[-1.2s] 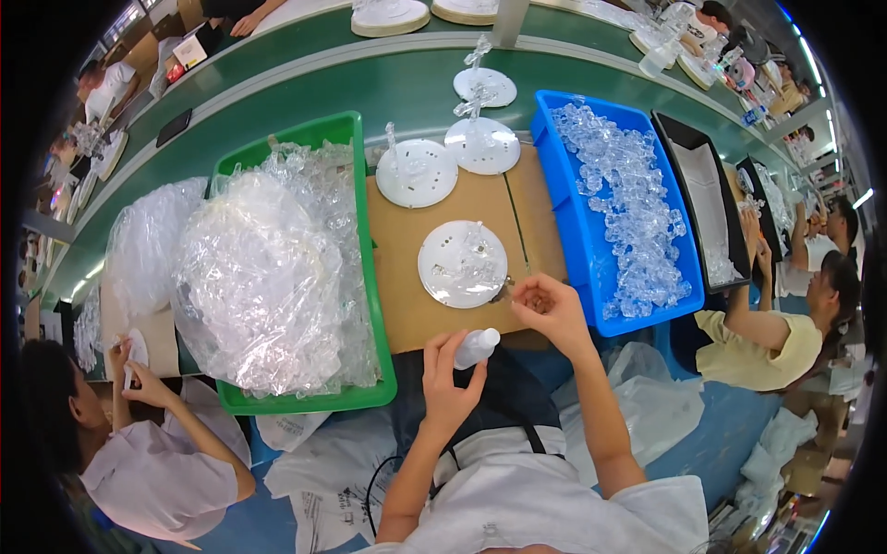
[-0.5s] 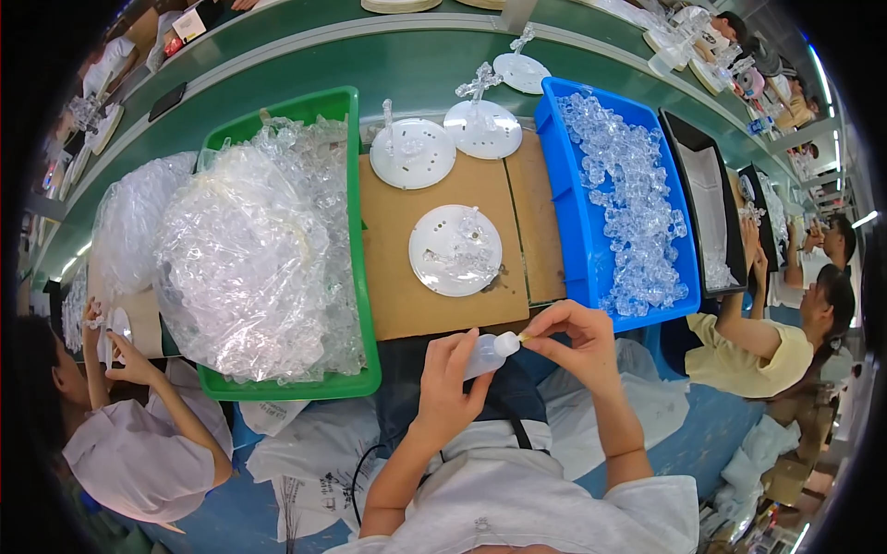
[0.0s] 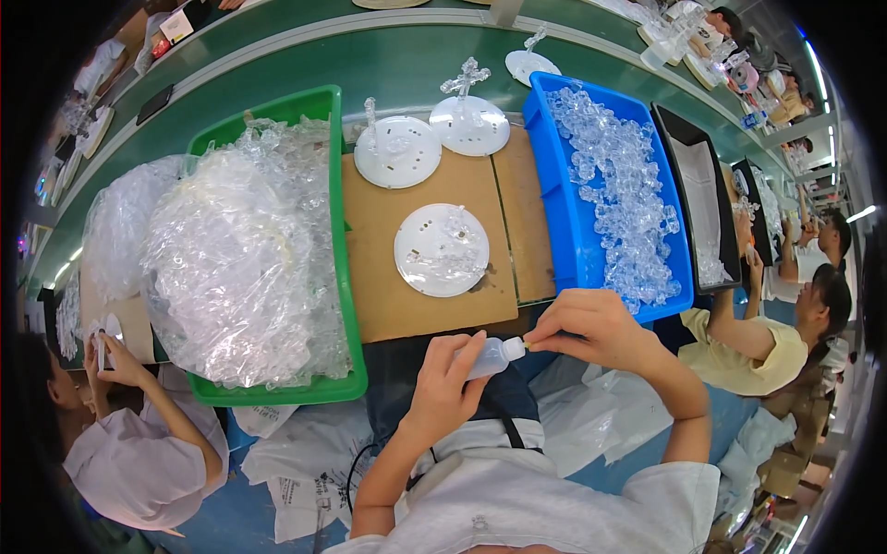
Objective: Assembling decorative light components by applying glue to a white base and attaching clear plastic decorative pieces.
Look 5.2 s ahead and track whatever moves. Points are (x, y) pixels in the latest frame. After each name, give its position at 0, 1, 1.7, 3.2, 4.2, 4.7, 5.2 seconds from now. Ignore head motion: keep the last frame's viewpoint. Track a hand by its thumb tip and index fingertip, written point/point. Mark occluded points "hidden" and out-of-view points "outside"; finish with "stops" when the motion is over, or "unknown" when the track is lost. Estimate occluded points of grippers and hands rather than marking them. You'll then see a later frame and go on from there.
small plastic glue bottle: (492, 357) (502, 348) (478, 316) (388, 414) (512, 332) (518, 318) (520, 305)
yellow nozzle tip: (528, 345) (539, 338) (511, 288) (410, 380) (561, 311) (521, 287) (502, 275)
white round base with clear cross: (532, 68) (532, 68) (532, 68) (283, 138) (285, 145) stops
left hand: (485, 369)/(484, 331) (490, 366)/(496, 325) (479, 336)/(455, 304) (429, 399)/(384, 369) (509, 340)/(476, 306) (436, 322)/(432, 298) (449, 315)/(419, 301)
right hand: (539, 348)/(535, 336) (556, 347)/(550, 336) (606, 188)/(601, 158) (274, 81)/(278, 80) (502, 348)/(504, 289) (497, 328)/(518, 301) (497, 324)/(511, 292)

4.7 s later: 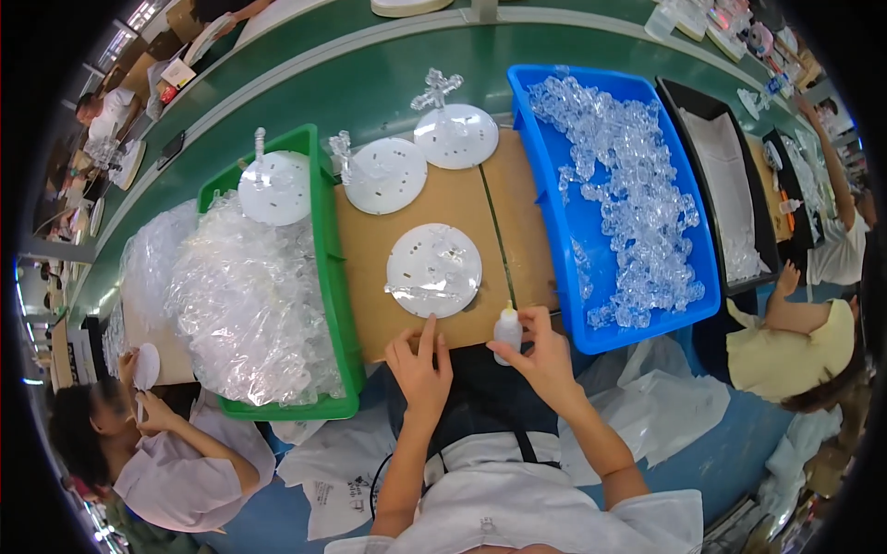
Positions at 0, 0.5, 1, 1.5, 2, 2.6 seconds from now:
small plastic glue bottle: (507, 337) (509, 323) (521, 309) (519, 299) (519, 240) (514, 240)
yellow nozzle tip: (509, 305) (487, 293) (527, 295) (523, 285) (526, 234) (524, 230)
white round base with clear cross: (434, 270) (434, 270) (443, 267) (435, 269) (437, 267) (418, 297)
left hand: (440, 338)/(433, 315) (432, 338)/(395, 327) (454, 282)/(437, 275) (430, 289)/(426, 282) (424, 304)/(425, 300) (423, 331)/(420, 323)
right hand: (496, 343)/(520, 314) (497, 339)/(511, 305) (499, 332)/(512, 298) (496, 322)/(508, 290) (488, 253)/(526, 219) (484, 349)/(497, 283)

